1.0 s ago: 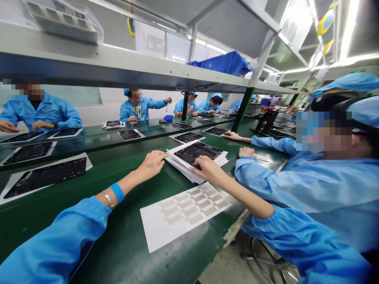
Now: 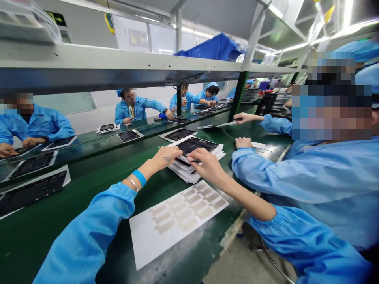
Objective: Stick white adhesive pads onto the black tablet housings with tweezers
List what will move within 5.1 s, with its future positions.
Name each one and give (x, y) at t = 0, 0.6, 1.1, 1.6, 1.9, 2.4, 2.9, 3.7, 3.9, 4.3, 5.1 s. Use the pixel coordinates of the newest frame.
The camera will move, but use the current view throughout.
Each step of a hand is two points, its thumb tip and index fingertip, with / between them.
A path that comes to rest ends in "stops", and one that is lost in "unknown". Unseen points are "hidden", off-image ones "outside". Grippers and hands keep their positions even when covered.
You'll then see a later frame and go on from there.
black tweezers: (194, 161) (205, 165) (215, 170) (170, 200) (175, 202) (172, 206) (169, 206) (108, 206) (107, 209) stops
black tablet housing on white paper: (194, 148) (195, 147) (111, 177) outside outside outside outside outside outside outside outside
left hand: (176, 155)/(179, 158) (183, 146)/(186, 148) (84, 205)/(107, 195) outside outside/(160, 269) (160, 258)/(172, 240) (160, 257)/(172, 240) (83, 252)/(93, 244) (80, 257)/(94, 250) stops
right hand: (190, 161)/(187, 164) (189, 168)/(183, 165) (201, 168)/(197, 168) (161, 198)/(165, 205) (167, 206)/(171, 206) (164, 212)/(169, 214) (162, 213)/(169, 215) (97, 213)/(108, 216) (95, 216)/(107, 220) (97, 216)/(110, 220) (96, 216)/(110, 221)

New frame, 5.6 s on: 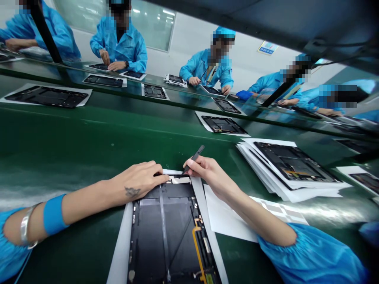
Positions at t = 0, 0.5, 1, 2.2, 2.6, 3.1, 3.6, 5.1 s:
black tweezers: (193, 159) (194, 163) (187, 175) (209, 166) (206, 160) (173, 178) (179, 179) (212, 168)
left hand: (158, 179)/(168, 180) (159, 179)/(169, 178) (159, 179)/(168, 179) (158, 179)/(172, 180) (167, 178)/(185, 178) (154, 182)/(168, 180) (155, 184)/(167, 182) (157, 171)/(155, 170)
right hand: (184, 160)/(185, 169) (188, 161)/(187, 168) (180, 176)/(174, 178) (200, 167)/(197, 171) (199, 160)/(192, 165) (179, 177)/(177, 183) (187, 178)/(185, 183) (201, 166)/(196, 171)

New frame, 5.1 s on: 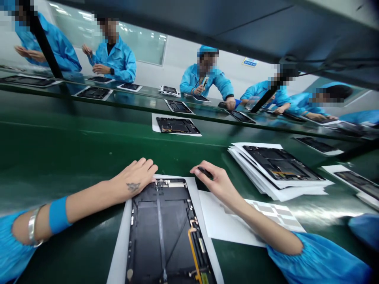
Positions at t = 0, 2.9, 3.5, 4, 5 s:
black tweezers: (205, 172) (265, 204) (246, 198) (246, 197) (185, 166)
black tablet housing on white paper: (177, 125) (177, 125) (177, 125) (177, 125) (169, 239)
right hand: (195, 171)/(191, 175) (260, 204)/(247, 202) (240, 194)/(235, 200) (238, 196)/(234, 202) (177, 165)/(181, 174)

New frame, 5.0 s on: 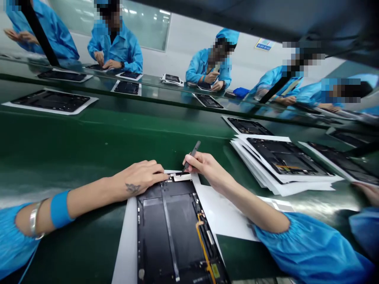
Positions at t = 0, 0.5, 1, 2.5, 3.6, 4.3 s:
black tweezers: (191, 156) (189, 156) (189, 157) (192, 173) (208, 166) (171, 178)
left hand: (154, 176)/(167, 179) (154, 176)/(167, 179) (154, 175)/(167, 179) (154, 176)/(167, 179) (163, 178)/(177, 179) (152, 185)/(169, 180)
right hand: (182, 156)/(186, 165) (180, 156)/(184, 165) (180, 156)/(184, 166) (180, 175)/(175, 177) (200, 165)/(197, 170) (176, 178)/(176, 184)

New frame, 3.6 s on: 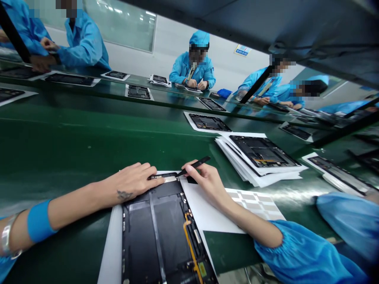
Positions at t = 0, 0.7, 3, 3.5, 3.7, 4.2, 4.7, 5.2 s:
black tweezers: (193, 166) (159, 180) (212, 191) (210, 192) (210, 192) (286, 177) (249, 178) (236, 176)
black tablet housing on white paper: (161, 230) (163, 237) (118, 106) (106, 107) stops
black tablet housing on white paper: (209, 122) (209, 122) (209, 122) (196, 114) (195, 114) (235, 150) (189, 204) (164, 234)
left hand: (151, 181)/(164, 180) (139, 188)/(156, 182) (120, 100)/(121, 94) (169, 123)/(173, 119) (169, 124)/(172, 120) (178, 147)/(173, 150) unknown
right hand: (186, 165)/(183, 170) (164, 179)/(163, 185) (217, 188)/(203, 183) (217, 189)/(202, 184) (215, 190)/(202, 182) (285, 168)/(257, 163) (244, 179)/(233, 179) (232, 175)/(226, 180)

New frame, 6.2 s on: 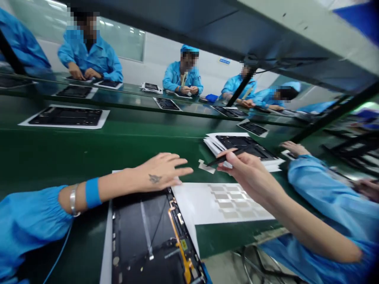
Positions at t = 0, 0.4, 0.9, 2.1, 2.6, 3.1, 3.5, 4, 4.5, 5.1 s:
black tweezers: (224, 158) (163, 156) (158, 157) (158, 157) (169, 161) (162, 174) (162, 174) (178, 161) stops
black tablet housing on white paper: (151, 233) (150, 229) (150, 225) stops
white adhesive pad: (207, 166) (156, 175) (155, 176) (156, 177) (155, 177) (152, 178) (152, 179) (158, 177) stops
left hand: (176, 184)/(184, 175) (132, 176)/(144, 176) (133, 178)/(140, 183) (136, 179)/(145, 179) (134, 179)/(146, 179) (134, 178)/(143, 180) (134, 179)/(142, 182) (138, 181)/(150, 179) stops
right hand: (223, 152)/(216, 158) (155, 154)/(160, 163) (150, 156)/(159, 166) (149, 157)/(158, 166) (160, 162)/(159, 168) (153, 175)/(149, 177) (153, 176)/(150, 178) (173, 159)/(173, 167) (172, 160)/(171, 168) (170, 162)/(170, 170)

